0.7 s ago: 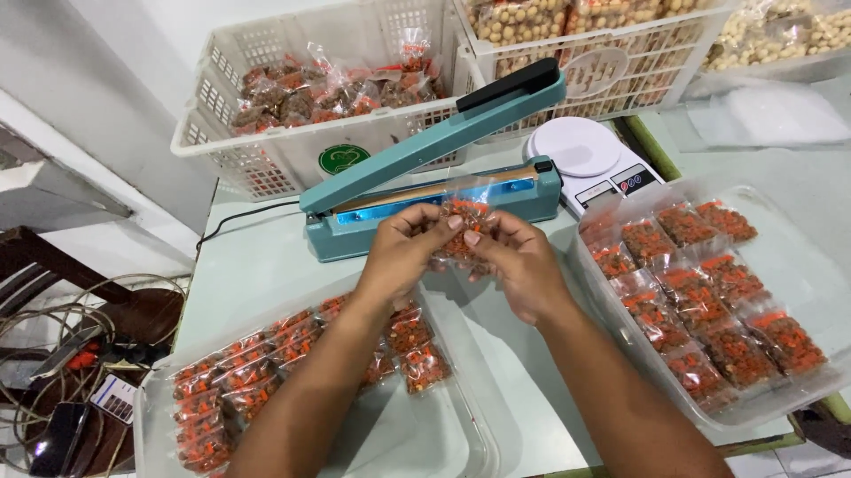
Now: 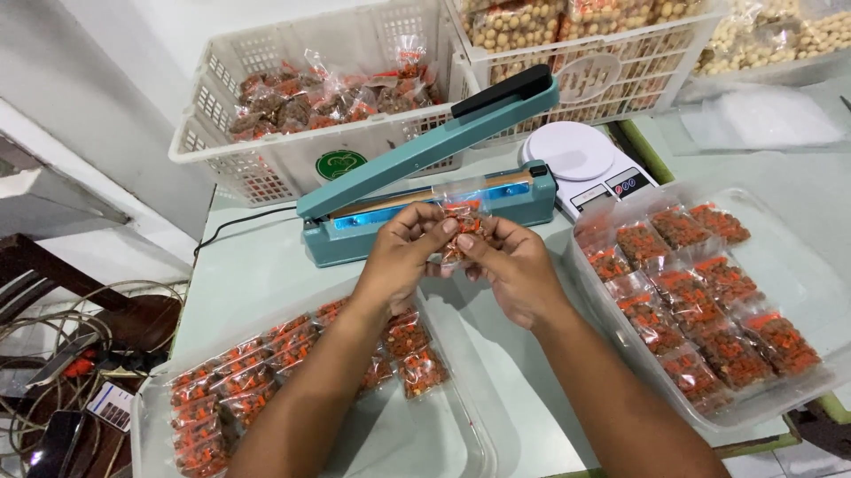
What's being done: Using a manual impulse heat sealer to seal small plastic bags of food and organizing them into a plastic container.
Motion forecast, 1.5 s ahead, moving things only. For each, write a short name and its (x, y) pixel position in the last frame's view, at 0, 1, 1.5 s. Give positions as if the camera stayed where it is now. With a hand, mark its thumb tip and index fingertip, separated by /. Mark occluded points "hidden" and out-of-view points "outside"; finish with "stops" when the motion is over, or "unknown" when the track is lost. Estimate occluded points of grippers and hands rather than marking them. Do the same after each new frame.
small clear bag of orange-brown food: (461, 228) (465, 223) (689, 209)
left hand: (453, 219)/(448, 220) (472, 248)/(457, 233) (469, 252)/(477, 241)
right hand: (458, 236)/(464, 237) (470, 229)/(472, 229) (709, 228)/(712, 205)

